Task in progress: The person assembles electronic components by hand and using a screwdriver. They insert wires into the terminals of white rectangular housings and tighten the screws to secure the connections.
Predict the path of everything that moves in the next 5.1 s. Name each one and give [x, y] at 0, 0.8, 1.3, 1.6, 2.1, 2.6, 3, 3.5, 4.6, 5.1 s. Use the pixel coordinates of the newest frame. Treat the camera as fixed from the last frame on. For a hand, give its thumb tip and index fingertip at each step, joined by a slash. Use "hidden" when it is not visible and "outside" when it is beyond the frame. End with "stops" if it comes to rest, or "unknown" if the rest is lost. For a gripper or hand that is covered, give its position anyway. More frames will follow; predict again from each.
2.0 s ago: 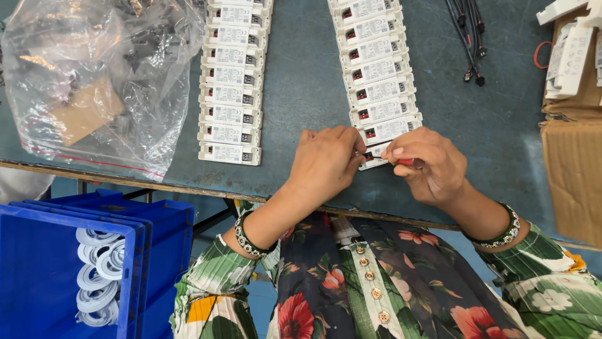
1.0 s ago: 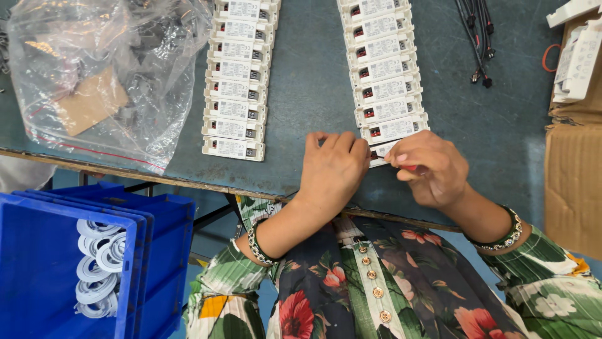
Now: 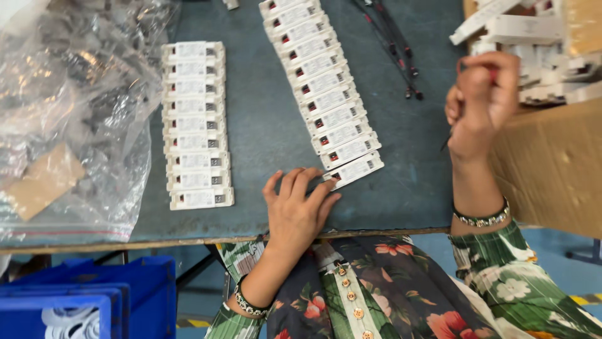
red-handled screwdriver: [470, 102] hidden hidden hidden [338, 168] [331, 147] [321, 140] [321, 139] [357, 143] [358, 143]
white rectangular housing: [355, 170] [342, 171] stops
black cable with connector: [281, 215] [236, 273] [236, 273] [236, 273] [236, 273] [236, 273] [236, 273] [236, 273] hidden hidden
black cable with connector: hidden hidden [286, 170] [274, 152] [220, 176] [271, 175] [268, 164] [266, 153] [254, 188] [257, 188]
left hand: [337, 196]/[332, 181] [313, 197]/[312, 182] [208, 144]/[200, 114] [200, 160]/[193, 126] [218, 190]/[226, 162] [285, 178]/[274, 165] [288, 171]/[281, 159] [280, 157]/[277, 149] [322, 155]/[315, 155] [323, 155]/[315, 155]
right hand: [475, 74]/[467, 74] [442, 62]/[445, 67] [327, 169]/[328, 172] [322, 181]/[320, 181] [318, 175]/[316, 172] [306, 149]/[306, 141] [301, 149]/[300, 141] [299, 144]/[301, 138] [367, 150]/[380, 126] [369, 150]/[380, 126]

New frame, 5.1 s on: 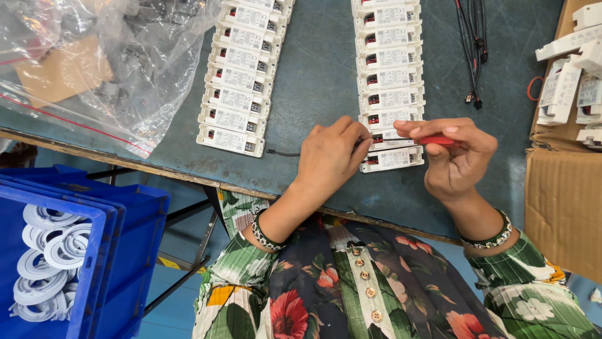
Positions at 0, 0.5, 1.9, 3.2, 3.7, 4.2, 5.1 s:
red-handled screwdriver: [420, 139] [417, 146] [438, 138] [415, 135] [414, 135] [418, 134] [422, 135]
black cable with connector: [293, 154] [295, 156] [294, 150] [298, 147] [280, 181] [290, 160] [298, 164]
right hand: [429, 150]/[451, 129] [420, 155]/[439, 138] [450, 147]/[476, 128] [417, 143]/[436, 124] [414, 143]/[431, 126] [417, 143]/[435, 124] [419, 144]/[438, 125]

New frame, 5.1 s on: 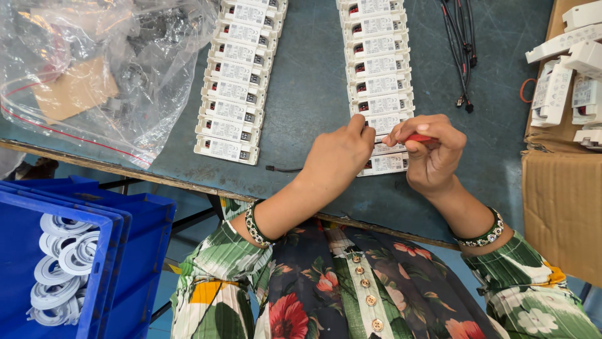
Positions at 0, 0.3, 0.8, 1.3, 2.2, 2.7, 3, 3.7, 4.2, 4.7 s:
red-handled screwdriver: [409, 138] [411, 138] [409, 142] [405, 144] [531, 80] [507, 78] [457, 109] [428, 124] [422, 124] [427, 120]
white rectangular housing: [386, 165] [386, 165] [386, 165] [386, 165] [401, 159] [396, 166] [377, 172] stops
white rectangular housing: [384, 146] [384, 146] [384, 146] [384, 146] [406, 138] [402, 146] [379, 150] stops
black cable with connector: [293, 170] [288, 169] [289, 169] [292, 161] [319, 142] [317, 148] [264, 151] stops
black cable with connector: hidden hidden hidden hidden hidden hidden [391, 52] [328, 126] [333, 134] [310, 125]
left hand: [361, 147]/[360, 141] [351, 157]/[362, 144] [352, 162]/[364, 145] [357, 160]/[362, 149] [383, 185]/[398, 141] [387, 181]/[400, 149] [359, 122]/[362, 93] [351, 130]/[357, 114] [359, 134]/[363, 122] [347, 119]/[347, 110]
right hand: [407, 147]/[424, 128] [409, 148]/[426, 128] [408, 150]/[425, 131] [405, 153]/[420, 135] [500, 66]/[512, 71] [480, 74]/[490, 75] [422, 105]/[430, 102] [390, 124]/[387, 116] [382, 121]/[383, 117] [436, 89]/[414, 84]

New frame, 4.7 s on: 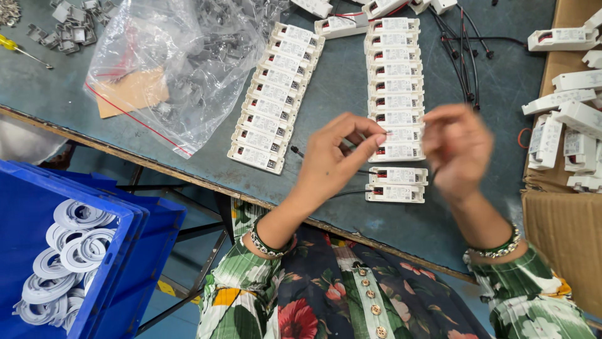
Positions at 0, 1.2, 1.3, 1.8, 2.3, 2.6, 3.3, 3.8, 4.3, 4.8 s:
red-handled screwdriver: [444, 153] [419, 143] [417, 144] [443, 139] [423, 148] [426, 148] [415, 149] [514, 95] [508, 109] [407, 132]
black cable with connector: [346, 146] [353, 149] [353, 150] [355, 149] [353, 149] [353, 151] [348, 156] [356, 150] [357, 154] [301, 180]
left hand: [379, 143]/[379, 138] [378, 144]/[373, 141] [377, 145]/[372, 142] [375, 148]/[371, 144] [380, 144]/[376, 138] [380, 147]/[376, 140] [376, 146]/[375, 138] [379, 144]/[380, 138] [377, 149]/[373, 146] [368, 154]/[365, 152]
right hand: [453, 127]/[433, 125] [394, 146]/[392, 142] [397, 144]/[395, 138] [415, 135]/[414, 128] [393, 150]/[391, 141] [392, 147]/[392, 140] [386, 147]/[388, 141] [534, 99]/[552, 78] [535, 114]/[541, 101] [410, 133]/[411, 112]

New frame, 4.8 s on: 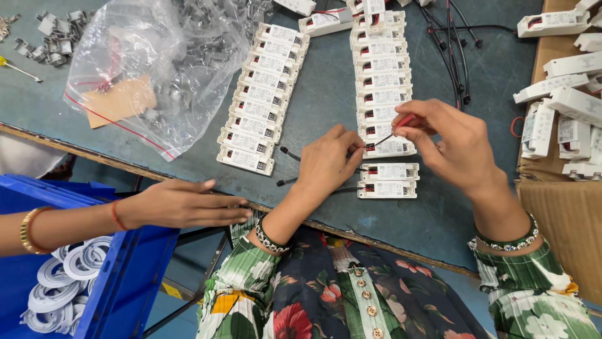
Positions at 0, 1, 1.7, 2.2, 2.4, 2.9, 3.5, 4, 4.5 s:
red-handled screwdriver: [397, 128] [389, 134] [385, 131] [387, 133] [385, 133] [385, 134] [385, 144] [386, 144] [399, 130]
black cable with connector: [293, 180] [289, 186] [356, 150] [345, 150] [342, 151] [293, 180] [291, 189] [292, 186] [295, 178]
right hand: [401, 129]/[401, 107] [390, 132]/[389, 113] [379, 138]/[389, 110] [380, 137]/[392, 112] [380, 137]/[393, 113] [380, 137]/[394, 114] [379, 149]/[392, 129] [384, 148]/[398, 128] [397, 131]/[414, 114]

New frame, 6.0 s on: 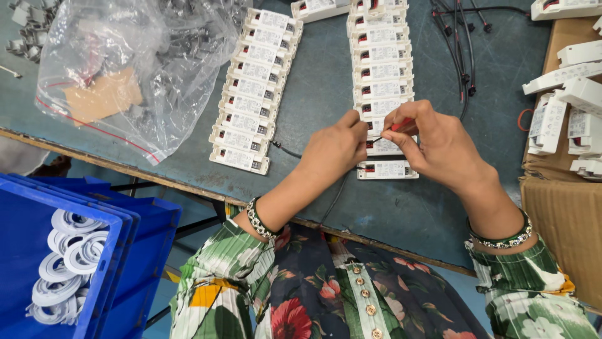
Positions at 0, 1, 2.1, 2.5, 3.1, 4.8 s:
red-handled screwdriver: [392, 129] [400, 129] [401, 133] [437, 115] [589, 157] [520, 121]
black cable with connector: [336, 196] [290, 161] [303, 164] [351, 150] [311, 160] hidden
left hand: [365, 143]/[357, 138] [363, 162]/[361, 147] [360, 159]/[368, 147] [361, 158]/[360, 135] [374, 197]/[375, 131] outside
right hand: [386, 135]/[402, 115] [396, 132]/[415, 111] [398, 138]/[416, 116] [438, 115]/[464, 94] outside [514, 102]/[508, 104]

